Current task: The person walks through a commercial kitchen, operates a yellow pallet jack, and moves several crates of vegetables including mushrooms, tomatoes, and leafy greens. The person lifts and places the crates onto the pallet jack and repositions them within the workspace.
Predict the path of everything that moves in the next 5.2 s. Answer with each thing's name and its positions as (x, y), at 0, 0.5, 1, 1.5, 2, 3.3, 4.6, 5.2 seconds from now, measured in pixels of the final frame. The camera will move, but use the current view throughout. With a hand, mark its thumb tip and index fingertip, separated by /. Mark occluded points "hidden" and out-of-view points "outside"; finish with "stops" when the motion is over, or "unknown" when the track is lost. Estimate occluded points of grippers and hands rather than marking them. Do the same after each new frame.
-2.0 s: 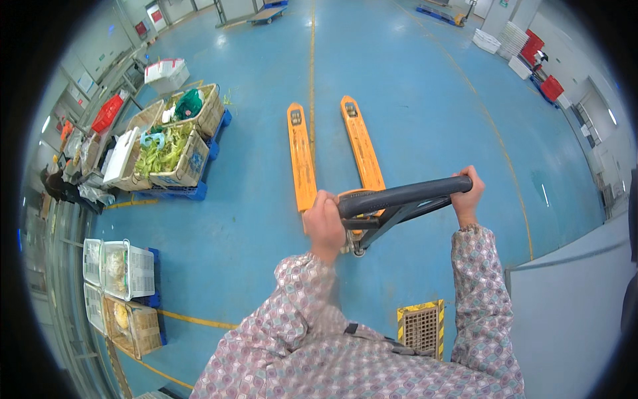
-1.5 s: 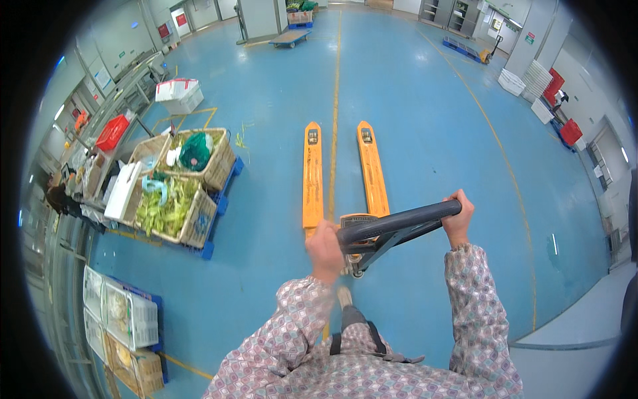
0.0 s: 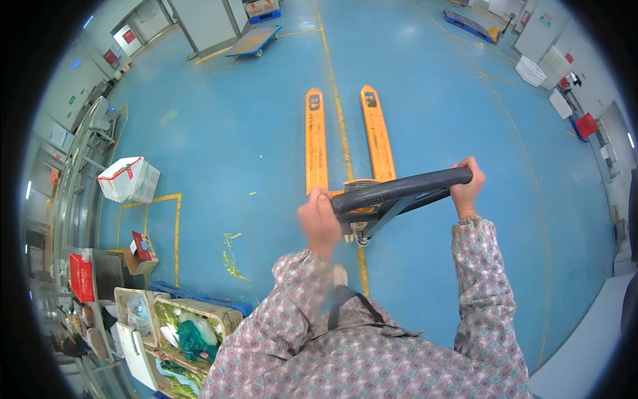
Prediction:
yellow pallet jack: (355, 195) (343, 153) (337, 175) (346, 155) (345, 150) (315, 127) (305, 131) (297, 142)
left hand: (319, 193)/(328, 199) (309, 104)/(315, 110) (329, 126)/(332, 132) (325, 108)/(330, 114) (355, 119)/(357, 124) (281, 95)/(287, 101) (236, 120)/(244, 119) (248, 108)/(256, 112)
right hand: (450, 163)/(459, 169) (408, 113)/(411, 111) (425, 146)/(428, 147) (425, 127)/(429, 130) (450, 135)/(453, 140) (360, 76)/(365, 75) (319, 99)/(323, 94) (337, 102)/(343, 97)

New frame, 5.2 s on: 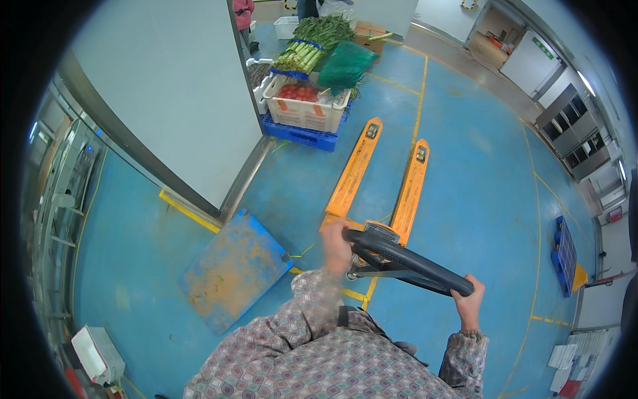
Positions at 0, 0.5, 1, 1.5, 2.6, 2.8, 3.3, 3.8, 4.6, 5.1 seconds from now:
yellow pallet jack: (367, 229) (405, 232) (407, 190) (357, 181) stops
white foam box of mushrooms: (258, 73) (258, 73) (258, 73) (258, 73) (258, 73) (258, 73) (258, 73) (265, 105) (267, 126) (269, 122)
left hand: (342, 221)/(350, 230) (386, 234)/(386, 246) (425, 264)/(421, 273) (314, 224)/(311, 231) (285, 176)/(280, 182) (273, 166)/(268, 172) (254, 170)/(246, 180) (264, 157)/(257, 168) (261, 173)/(257, 176) (259, 173)/(255, 178)
right hand: (453, 287)/(462, 287) (472, 294)/(482, 290) (506, 319)/(505, 313) (404, 283)/(402, 284) (369, 163)/(368, 166) (353, 158)/(351, 161) (300, 146)/(297, 143) (314, 104)/(316, 102) (334, 116)/(334, 111) (324, 109)/(322, 105)

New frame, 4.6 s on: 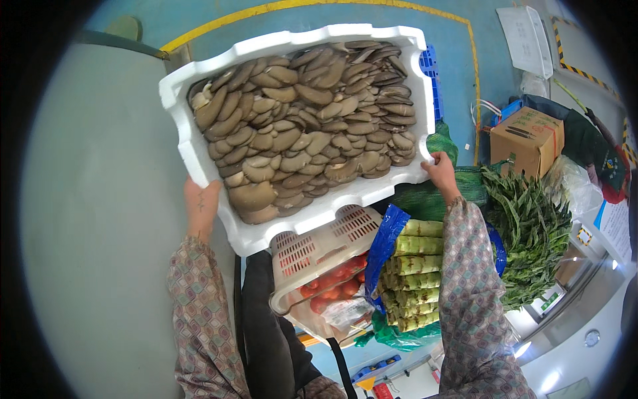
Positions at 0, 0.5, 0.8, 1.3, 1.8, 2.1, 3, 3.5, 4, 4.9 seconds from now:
white foam box of mushrooms: (302, 130) (315, 132) (344, 119) (339, 120) (346, 123) (384, 130) (414, 136) (411, 160) (245, 279) (245, 279)
left hand: (219, 181)/(212, 166) (216, 174)/(210, 161) (202, 160)/(201, 155) (192, 184)/(187, 175) (209, 178)/(206, 172) (279, 163)/(275, 156) (329, 175)/(316, 161) (352, 211)/(329, 199) (308, 242)/(303, 224) (94, 303)/(97, 302)
right hand: (422, 163)/(432, 153) (428, 155)/(436, 140) (450, 135)/(452, 119) (449, 166)/(453, 150) (457, 146)/(462, 131) (475, 161)/(479, 150) (479, 175)/(484, 165) (459, 211)/(466, 205) (347, 254)/(361, 249) (95, 299)/(99, 297)

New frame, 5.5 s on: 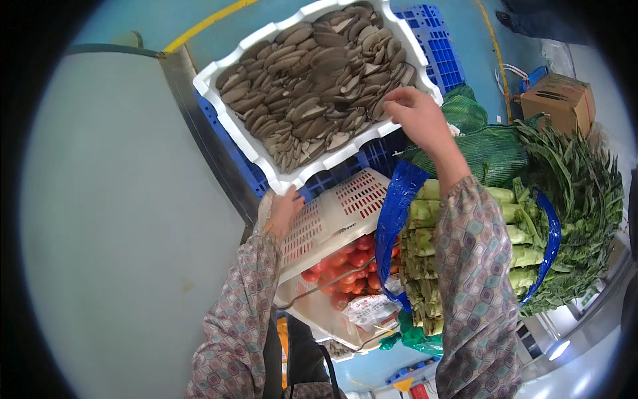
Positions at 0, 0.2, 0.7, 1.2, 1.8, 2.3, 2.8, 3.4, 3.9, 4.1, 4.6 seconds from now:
white foam box of mushrooms: (314, 88) (310, 96) (283, 84) (273, 97) (264, 94) (205, 78) (595, 327) (586, 258) (610, 273) (615, 285) (563, 242)
left hand: (292, 184)/(293, 188) (285, 174)/(288, 178) (214, 159)/(217, 163) (201, 136)/(196, 131) (200, 148)/(193, 151) (162, 172)/(160, 171) (331, 259)/(307, 240) (314, 161)/(289, 154) (303, 181)/(292, 179) (328, 173)/(307, 169) (386, 208)/(361, 205)
right hand: (384, 105)/(389, 101) (390, 106)/(394, 105) (392, 109)/(410, 101) (377, 97)/(393, 91) (378, 54)/(394, 50) (465, 13)/(491, 13) (582, 305)/(585, 306) (595, 257)/(599, 249) (591, 278)/(598, 268) (600, 260)/(605, 253) (583, 246)/(588, 241)

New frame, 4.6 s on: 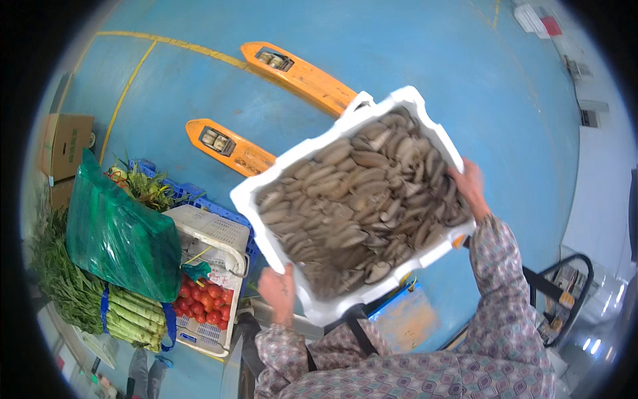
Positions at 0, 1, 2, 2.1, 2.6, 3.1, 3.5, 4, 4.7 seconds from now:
white foam box of mushrooms: (359, 204) (377, 193) (392, 307) stops
left hand: (289, 267)/(279, 274) (364, 267)/(356, 276) (221, 289)/(211, 285) (218, 287)/(205, 286) (164, 317)/(158, 334) (168, 304)/(168, 322) (182, 295)/(178, 310) (259, 271)/(257, 282) (184, 307)/(193, 331)
right hand: (447, 167)/(452, 159) (447, 145)/(451, 137) (409, 228)/(405, 225) (424, 204)/(420, 201) (412, 122)/(408, 119) (251, 88)/(256, 89) (264, 72)/(271, 73) (221, 109)/(228, 108) (225, 44)/(229, 47)

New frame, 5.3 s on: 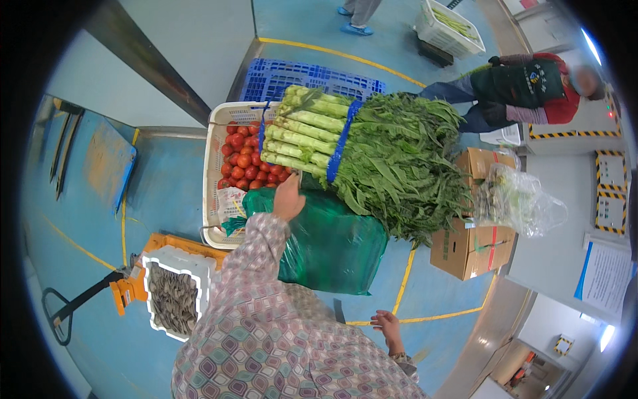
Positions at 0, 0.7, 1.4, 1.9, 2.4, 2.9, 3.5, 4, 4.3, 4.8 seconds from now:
bundle of celtuce tied with blue straps: (349, 145) (349, 145) (349, 145) (349, 145) (297, 140) (287, 133) (279, 131) (283, 133) (284, 132) (318, 142)
left hand: (300, 195)/(297, 173) (267, 214)/(263, 205) (235, 294)/(224, 285) (207, 254)/(200, 246) (220, 165)/(219, 163) (234, 145)/(239, 149) (235, 142)/(239, 148) (241, 139)/(243, 141) (236, 148)/(234, 148) (240, 170)/(236, 170)
right hand: (379, 315)/(376, 312) (384, 295)/(380, 289) (368, 235)/(361, 228) (322, 183)/(320, 174) (316, 140)/(322, 146) (321, 144)/(325, 150) (324, 144)/(329, 149) (321, 139)/(324, 144) (324, 135)/(326, 142) (335, 142)/(337, 148)

